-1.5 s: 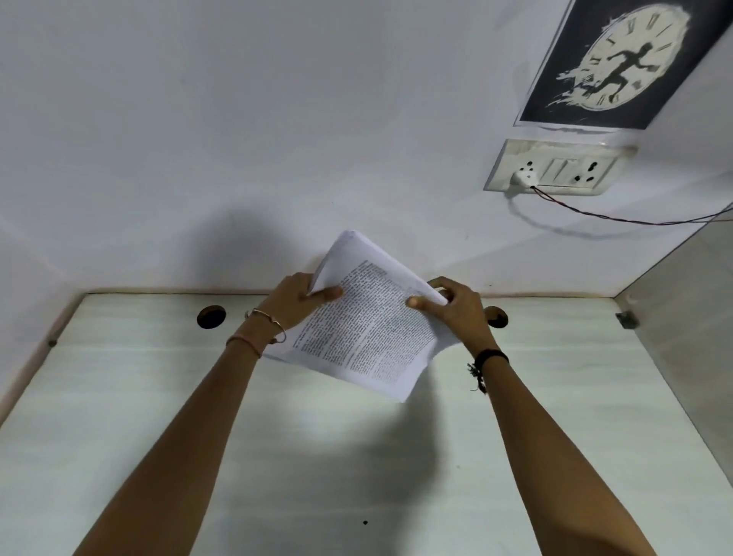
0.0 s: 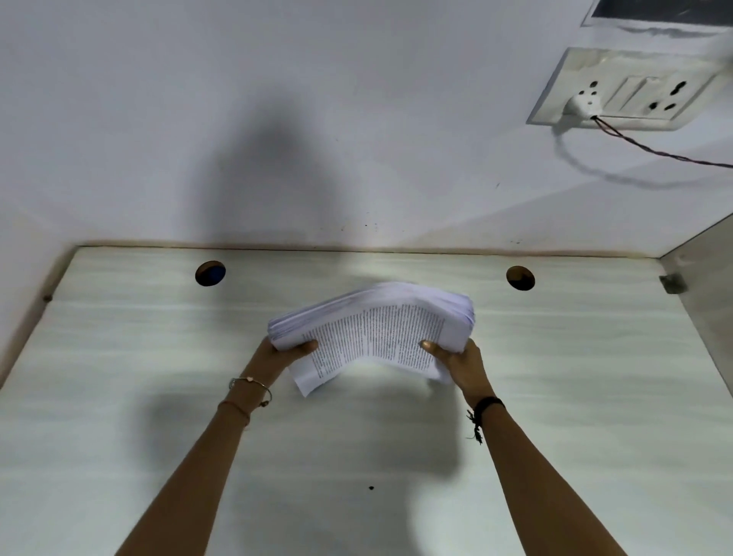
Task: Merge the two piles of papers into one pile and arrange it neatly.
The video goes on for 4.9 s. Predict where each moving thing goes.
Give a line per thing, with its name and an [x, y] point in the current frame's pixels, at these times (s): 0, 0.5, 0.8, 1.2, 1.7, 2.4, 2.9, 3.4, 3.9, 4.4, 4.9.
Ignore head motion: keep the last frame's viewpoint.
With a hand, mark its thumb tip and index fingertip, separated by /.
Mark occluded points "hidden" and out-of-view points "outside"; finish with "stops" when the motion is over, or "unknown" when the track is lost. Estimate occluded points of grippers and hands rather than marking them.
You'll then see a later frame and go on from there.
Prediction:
stack of printed white papers: [370, 329] [369, 288] [375, 291] [377, 281] [377, 329] [371, 351] stops
left hand: [325, 343]/[313, 325] [346, 283]/[337, 286] [338, 275]/[338, 270] [340, 287]/[338, 279] [355, 338]/[337, 340] [323, 351]/[313, 327] [355, 352]/[341, 328] [356, 358]/[339, 328] [359, 355]/[329, 328] [350, 351]/[326, 329] [340, 351]/[324, 328]
right hand: [418, 345]/[436, 353] [395, 247]/[424, 245] [463, 224]/[455, 218] [417, 283]/[418, 275] [401, 333]/[412, 332] [412, 339]/[413, 339] [410, 337]/[416, 330] [379, 323]/[382, 298] [374, 318]/[365, 294] [337, 295]/[327, 278] [403, 358]/[410, 331]

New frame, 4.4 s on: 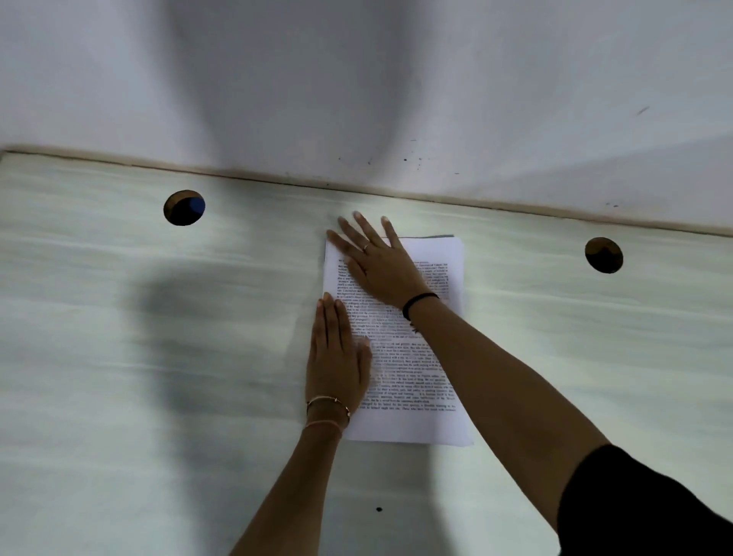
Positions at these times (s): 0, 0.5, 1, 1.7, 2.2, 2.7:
left hand: [365, 337]/[334, 303] [352, 336]/[332, 302] [402, 367]/[397, 329] [340, 358]/[327, 323] [344, 360]/[332, 323] [337, 353]/[314, 313]
right hand: [352, 258]/[340, 231] [435, 354]/[448, 318] [432, 355]/[448, 319] [372, 387]/[366, 346] [423, 269]/[434, 237] [456, 349]/[469, 319]

